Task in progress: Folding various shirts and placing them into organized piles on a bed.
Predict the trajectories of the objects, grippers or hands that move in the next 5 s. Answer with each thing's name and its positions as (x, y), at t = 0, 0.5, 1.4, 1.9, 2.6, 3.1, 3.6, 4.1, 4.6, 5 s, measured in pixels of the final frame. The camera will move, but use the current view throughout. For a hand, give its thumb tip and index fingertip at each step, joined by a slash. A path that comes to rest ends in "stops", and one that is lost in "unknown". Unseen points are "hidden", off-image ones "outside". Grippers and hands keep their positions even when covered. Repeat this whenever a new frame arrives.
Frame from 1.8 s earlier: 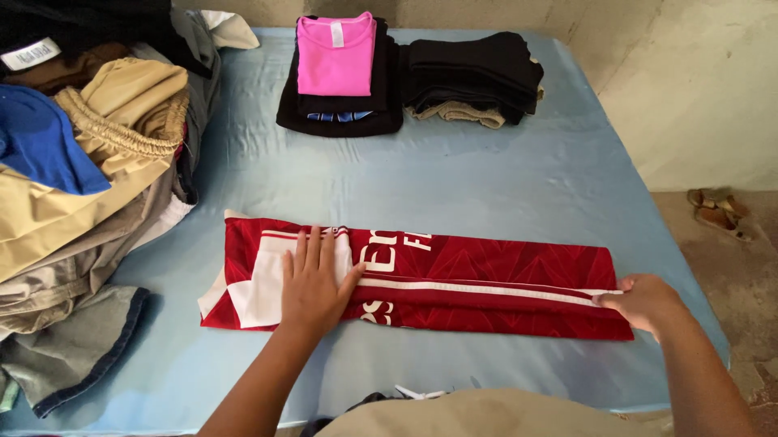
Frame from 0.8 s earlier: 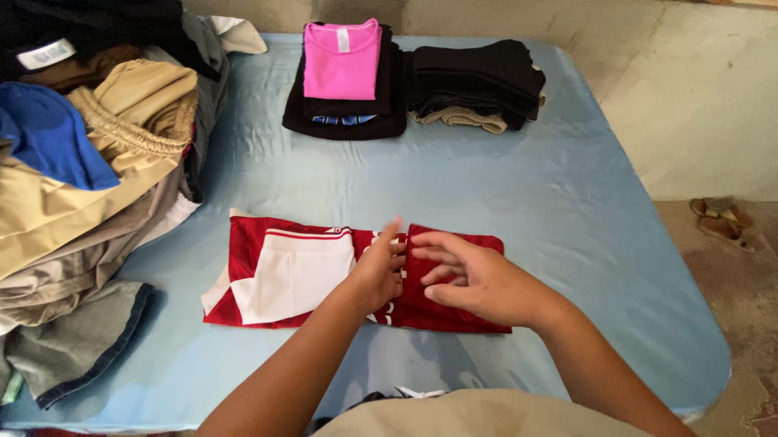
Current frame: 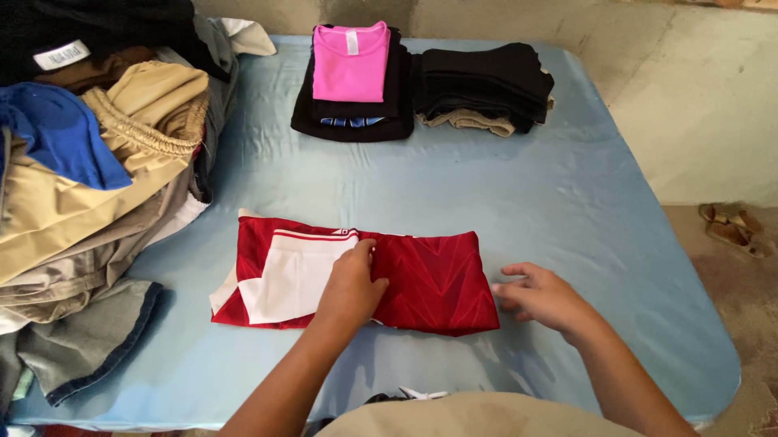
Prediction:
red and white Arsenal jersey: (359, 277) (358, 277) (362, 276) (361, 279) (362, 271) (430, 259) (376, 272) (373, 263) (376, 270) (410, 261)
left hand: (382, 283)/(371, 241) (444, 289)/(432, 240) (446, 330)/(425, 260) (434, 309)/(404, 248) (388, 269)/(394, 233) (416, 239)/(427, 238) (310, 213)/(348, 228) (340, 223)/(336, 221) (340, 241)/(338, 246) (476, 190)/(478, 207)
right hand: (495, 288)/(501, 275) (475, 229)/(461, 228) (442, 285)/(452, 244) (469, 270)/(494, 235) (476, 267)/(483, 275) (539, 216)/(526, 222) (448, 208)/(444, 221) (430, 293)/(444, 259) (417, 334)/(435, 239) (431, 305)/(465, 220)

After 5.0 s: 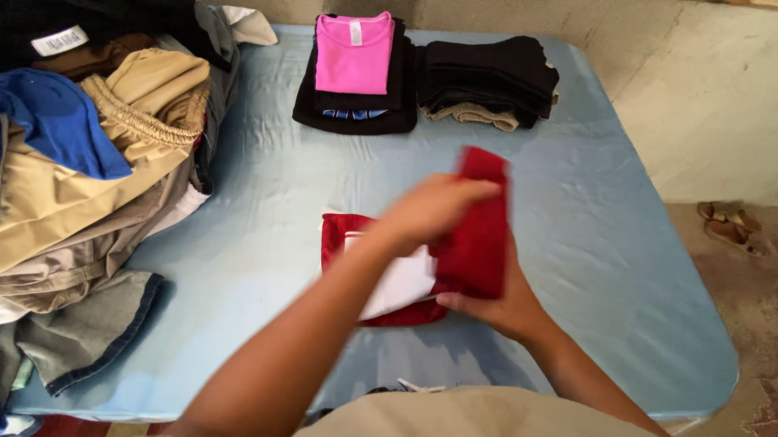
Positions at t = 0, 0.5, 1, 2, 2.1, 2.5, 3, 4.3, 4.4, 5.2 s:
red and white Arsenal jersey: (419, 257) (455, 275) (466, 275) (457, 272) (457, 272) (457, 273) (460, 272) (409, 240) (423, 178) (403, 259)
left hand: (489, 187)/(490, 205) (490, 290)/(482, 289) (497, 278)/(481, 279) (505, 276)/(480, 308) (516, 269)/(480, 313) (502, 278)/(493, 295) (473, 289)/(476, 282) (350, 210)/(336, 208) (332, 168)/(368, 192) (372, 251)/(356, 254)
right hand: (440, 303)/(476, 218) (593, 314)/(592, 315) (507, 327)/(507, 276) (516, 318)/(511, 290) (541, 288)/(540, 270) (574, 276)/(596, 270) (569, 266)/(563, 270) (436, 218)/(421, 215) (429, 173)/(424, 162) (438, 256)/(456, 248)

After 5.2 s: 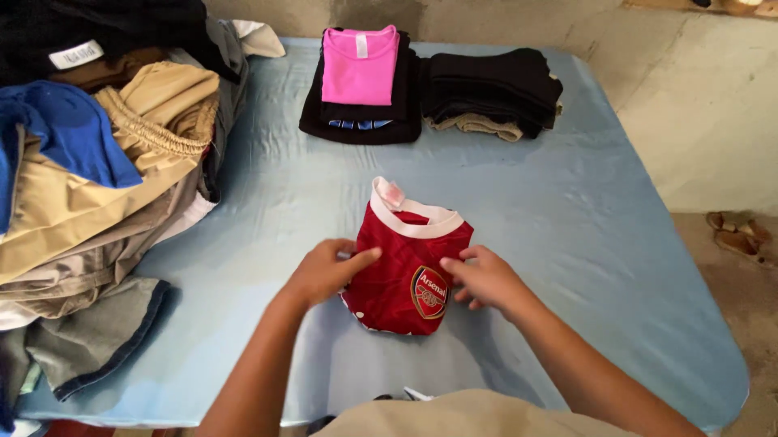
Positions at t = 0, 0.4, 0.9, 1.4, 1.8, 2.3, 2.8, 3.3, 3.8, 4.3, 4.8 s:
red and white Arsenal jersey: (407, 265) (407, 254) (401, 261) (401, 267) (404, 269) (392, 155) (373, 30) (365, 52) stops
blue t-shirt: (58, 131) (58, 131) (58, 131) (58, 131) (58, 131) (58, 131) (58, 131) (58, 131) (58, 131) outside (225, 302)
left hand: (377, 256)/(361, 259) (360, 292)/(332, 298) (398, 281)/(403, 241) (377, 269)/(343, 243) (391, 239)/(399, 239) (374, 122)/(383, 131) (350, 40)/(331, 55) (369, 88)/(343, 44) (274, 176)/(266, 171) (143, 152)/(136, 156) (429, 220)/(435, 207)
right hand: (443, 262)/(460, 254) (459, 222)/(470, 203) (393, 301)/(397, 256) (411, 315)/(430, 261) (440, 247)/(434, 261) (433, 129)/(450, 106) (396, 39)/(411, 17) (401, 108)/(408, 80) (403, 238)/(416, 210) (391, 204)/(391, 199) (436, 179)/(423, 176)

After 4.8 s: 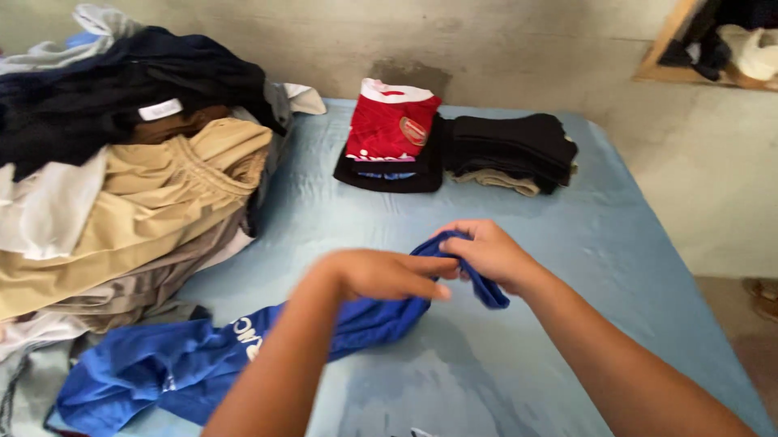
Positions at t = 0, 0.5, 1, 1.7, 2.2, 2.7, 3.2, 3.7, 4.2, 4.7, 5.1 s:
blue t-shirt: (249, 346) (314, 307) (356, 289) (364, 321) (382, 283) (427, 255) (477, 145) (455, 269) (461, 299) (469, 282) (471, 281)
left hand: (440, 282)/(446, 268) (475, 221)/(474, 221) (393, 267)/(392, 278) (392, 311)/(384, 311) (443, 180)/(428, 172) (394, 261)/(410, 252) (298, 117)/(296, 110) (266, 335)/(273, 314) (275, 200)/(298, 223) (286, 275)/(277, 270) (281, 239)/(276, 252)
right hand: (448, 241)/(436, 237) (475, 208)/(469, 212) (548, 149)/(536, 153) (558, 172)/(555, 178) (444, 198)/(446, 175) (548, 116)/(545, 103) (775, 29)/(734, 35) (665, 324)/(672, 320) (644, 294)/(642, 318) (680, 299)/(656, 314) (688, 326)/(684, 330)

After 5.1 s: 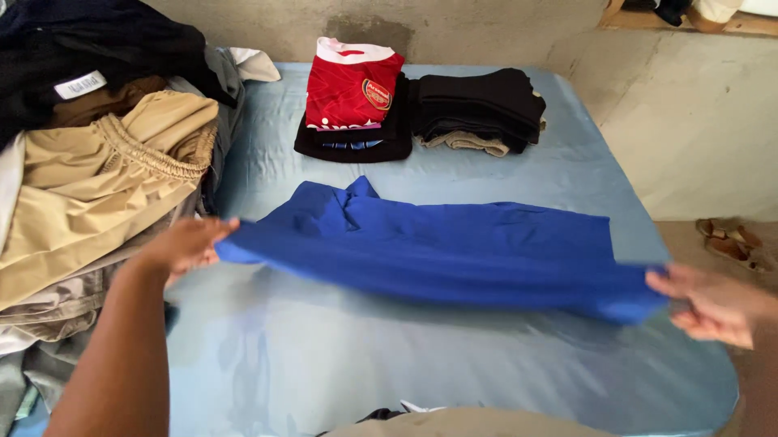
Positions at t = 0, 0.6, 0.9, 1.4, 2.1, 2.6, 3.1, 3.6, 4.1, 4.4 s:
blue t-shirt: (444, 252) (388, 109) (425, 289) (430, 285) (389, 151) (404, 246) (401, 256) (431, 279) (444, 280) (442, 275)
left hand: (239, 225)/(235, 240) (115, 126)/(124, 140) (232, 324)/(228, 321) (284, 282)/(285, 240) (130, 68)/(150, 74) (242, 344)/(257, 302) (231, 349)/(239, 326) (269, 216)/(276, 226) (270, 302)/(266, 305) (272, 295)/(273, 301)
right hand: (650, 278)/(646, 282) (726, 186)/(712, 189) (625, 331)/(638, 325) (591, 306)/(581, 285) (674, 195)/(669, 161) (556, 335)/(544, 287) (585, 303)/(586, 298) (642, 263)/(633, 265) (639, 277)/(643, 280) (615, 300)/(626, 312)

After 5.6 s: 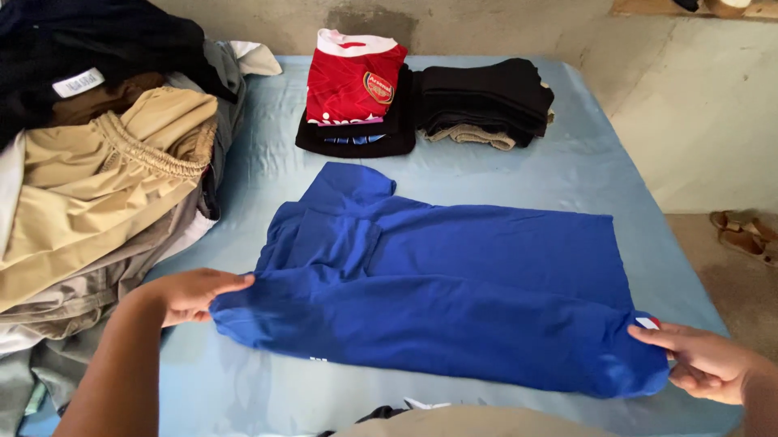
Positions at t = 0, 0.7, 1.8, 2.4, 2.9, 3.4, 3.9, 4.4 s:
blue t-shirt: (444, 291) (437, 285) (439, 293) (439, 268) (401, 107) (420, 255) stops
left hand: (250, 284)/(251, 297) (258, 281)/(265, 292) (269, 297)/(263, 314) (249, 216)/(240, 232) (100, 80)/(109, 47) (245, 297)/(238, 298) (266, 274)/(249, 281) (264, 270)/(247, 261)
right hand: (637, 334)/(647, 342) (640, 317)/(645, 327) (626, 339)/(642, 355) (653, 255)/(654, 270) (731, 109)/(721, 129) (613, 310)/(626, 329) (619, 290)/(620, 293) (618, 298)/(630, 275)

